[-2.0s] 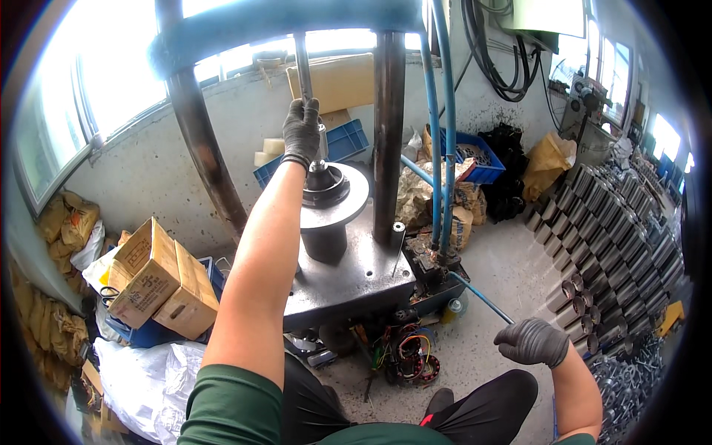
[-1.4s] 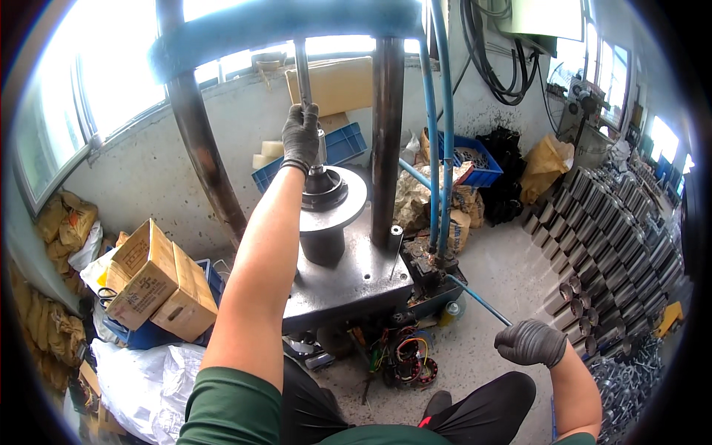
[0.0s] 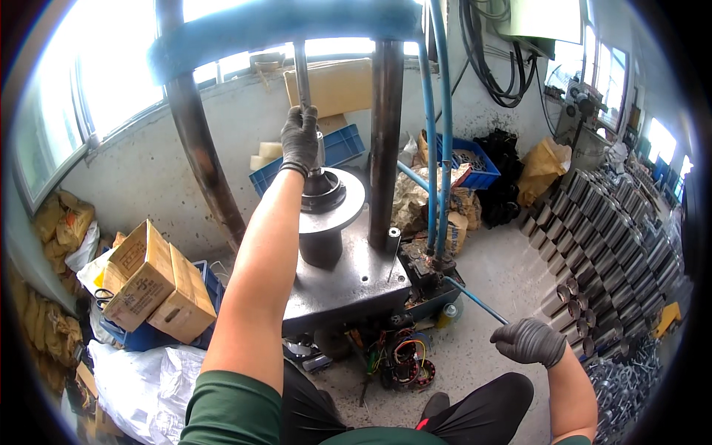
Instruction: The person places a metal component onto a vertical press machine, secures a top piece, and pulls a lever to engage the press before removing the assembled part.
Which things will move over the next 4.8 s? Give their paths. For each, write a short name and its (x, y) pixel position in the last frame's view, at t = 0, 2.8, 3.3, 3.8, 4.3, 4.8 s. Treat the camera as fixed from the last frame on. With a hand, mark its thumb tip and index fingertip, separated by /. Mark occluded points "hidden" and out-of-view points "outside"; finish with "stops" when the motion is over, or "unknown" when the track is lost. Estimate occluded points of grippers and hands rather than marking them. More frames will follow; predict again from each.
steel rotor with shaft: (317, 149) (336, 157) (361, 369) (355, 336) (373, 378) (462, 362)
long steel pressing sleeve: (301, 76) (304, 53) (330, 289) (314, 278) stops
blue lever with ball knob: (481, 304) (492, 262) (491, 291) stops
left hand: (314, 107)/(313, 115) (326, 105)/(329, 104) (346, 313)/(356, 325) (325, 286)/(336, 304) (374, 323)/(378, 338) (411, 336)/(411, 339)
right hand: (501, 343)/(497, 340) (508, 214)/(509, 212) (526, 283)/(527, 271) (423, 354)/(424, 343) (386, 358)/(370, 370) (522, 360)/(482, 370)

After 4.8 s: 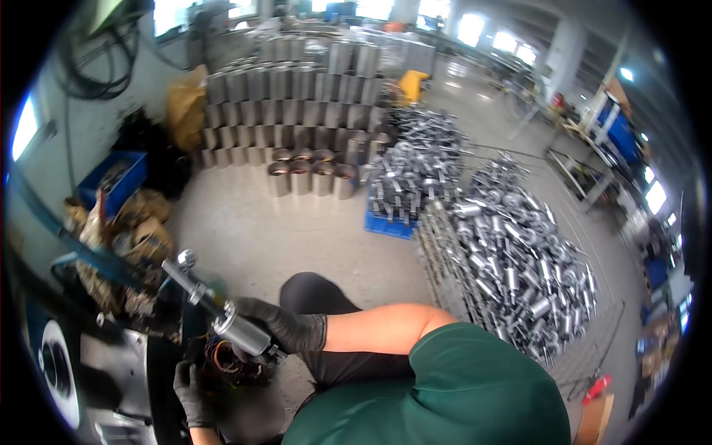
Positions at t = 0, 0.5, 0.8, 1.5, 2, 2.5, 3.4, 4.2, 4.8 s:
steel rotor with shaft: (241, 332) (461, 216) (456, 211) hidden hidden hidden hidden hidden hidden
translucent plastic bearing tube: hidden hidden hidden hidden (118, 436) (149, 411) (155, 351) (118, 339) (158, 365)
stack of steel bearings: hidden hidden hidden hidden (117, 437) (144, 415) (148, 362) (114, 356) (112, 354)
left hand: (196, 365)/(200, 365) (233, 390)/(231, 377) (220, 393)/(223, 384) (127, 404)/(116, 398) (121, 433)/(112, 440) (140, 414)/(123, 409) (109, 391)/(117, 387) (105, 396)/(115, 386) (129, 378)/(136, 367)
right hand: (241, 298)/(236, 338) (476, 197)/(470, 203) (534, 195)/(532, 197) (243, 306)/(234, 305) (227, 397)/(216, 397) (174, 408)/(151, 392) (144, 368)/(144, 358) (100, 329)/(98, 335) (160, 379)/(147, 364)

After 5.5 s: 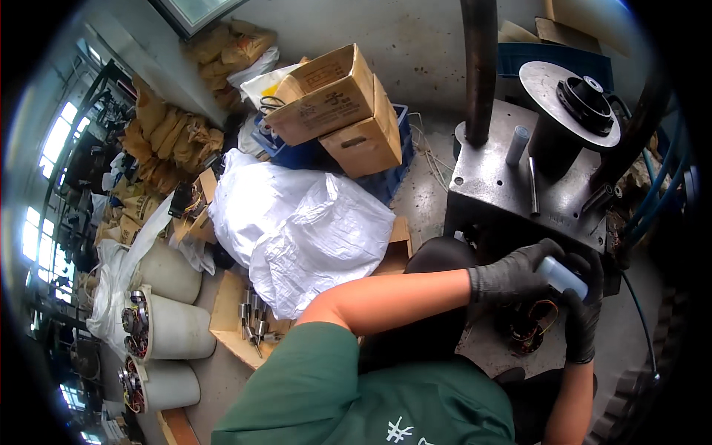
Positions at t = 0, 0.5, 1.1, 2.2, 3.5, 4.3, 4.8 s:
translucent plastic bearing tube: (562, 278) hidden hidden (313, 241) hidden hidden hidden
white woven sack: (295, 228) (298, 229) (299, 230) (276, 225) (294, 232) (292, 232) (298, 225)
left hand: (551, 282)/(560, 252) (293, 215)/(282, 216) (339, 266)/(332, 243) (304, 213)/(301, 208) (325, 229)/(329, 226) (271, 259)/(272, 256) (346, 331)/(348, 332)
right hand: (570, 290)/(590, 250) (571, 324)/(572, 308) (578, 321)/(578, 310) (356, 249)/(364, 242) (385, 207)/(380, 198) (371, 205)/(372, 199) (442, 215)/(435, 201)

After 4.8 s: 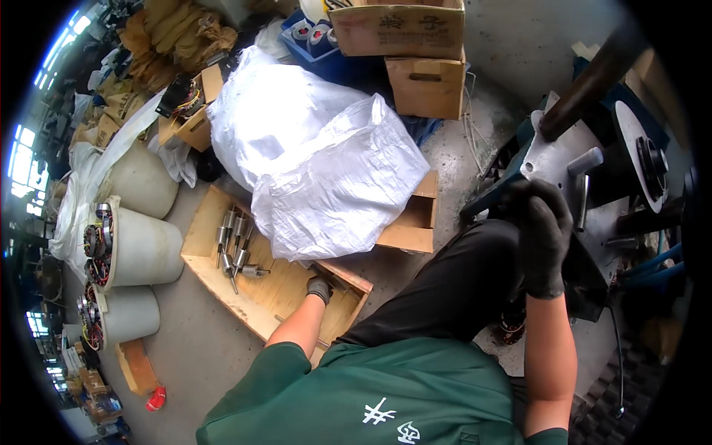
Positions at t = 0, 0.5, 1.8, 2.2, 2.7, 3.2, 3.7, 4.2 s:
steel rotor with shaft: hidden hidden (592, 286) (580, 257) (574, 270) (570, 281) (580, 266) (592, 232)
small steel bearing: hidden hidden hidden hidden (627, 232) (618, 243) (601, 229) (590, 182)
left hand: (327, 276)/(328, 277) (283, 237)/(285, 237) (596, 252)/(591, 263) (593, 263)/(588, 256) (586, 271)/(580, 266) (581, 286)/(576, 277) (590, 263)/(585, 261) (596, 239)/(593, 222)
right hand: (533, 201)/(524, 182) (583, 312)/(583, 302) (578, 289)/(601, 276) (613, 262)/(624, 251) (620, 240)/(629, 229) (618, 249)/(617, 238) (615, 252)/(623, 241) (617, 240)/(625, 231)

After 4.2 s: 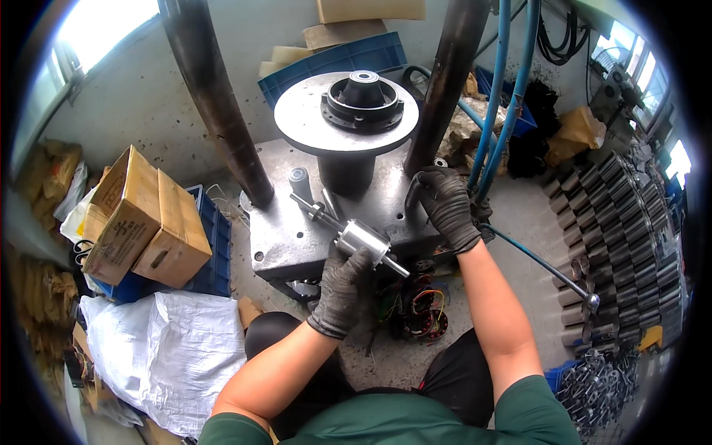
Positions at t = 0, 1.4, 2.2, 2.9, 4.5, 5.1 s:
long steel pressing sleeve: (332, 206) (332, 206) (337, 220) (324, 212) (287, 11) outside
blue lever with ball knob: (540, 261) (540, 261) (540, 261) (533, 255) (529, 253) (525, 250)
steel rotor with shaft: (363, 243) (378, 267) (393, 308) (378, 287) (361, 119) (341, 37)
small steel bearing: (315, 210) (338, 235) (369, 269) (351, 254) hidden outside
left hand: (366, 249)/(361, 228) (385, 271)/(372, 254) (400, 311)/(389, 294) (387, 286)/(382, 281) (384, 158)/(372, 104) (359, 47)/(343, 17)
right hand: (422, 192)/(422, 176) (415, 308)/(423, 263) (533, 294)/(538, 272) (557, 289)/(561, 263) (535, 290)/(543, 270) (535, 285)/(539, 270)

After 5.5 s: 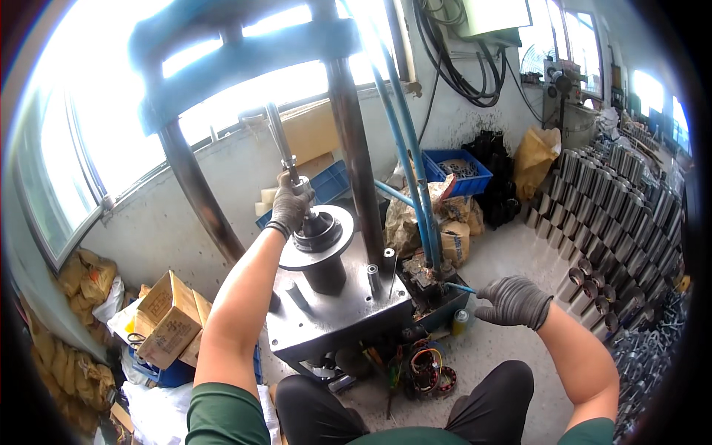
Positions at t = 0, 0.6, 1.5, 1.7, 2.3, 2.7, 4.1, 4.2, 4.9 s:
blue lever with ball knob: (468, 289) (471, 300) (477, 312) (478, 313) (478, 306) (479, 306) (467, 291) (467, 291) (479, 307)
right hand: (479, 313)/(485, 298) (492, 333)/(487, 324) (498, 356)/(502, 354) (497, 356)/(504, 354) (501, 343)/(503, 340) (502, 345)/(501, 340) (492, 310)/(485, 299) (493, 310)/(486, 300) (501, 346)/(502, 342)

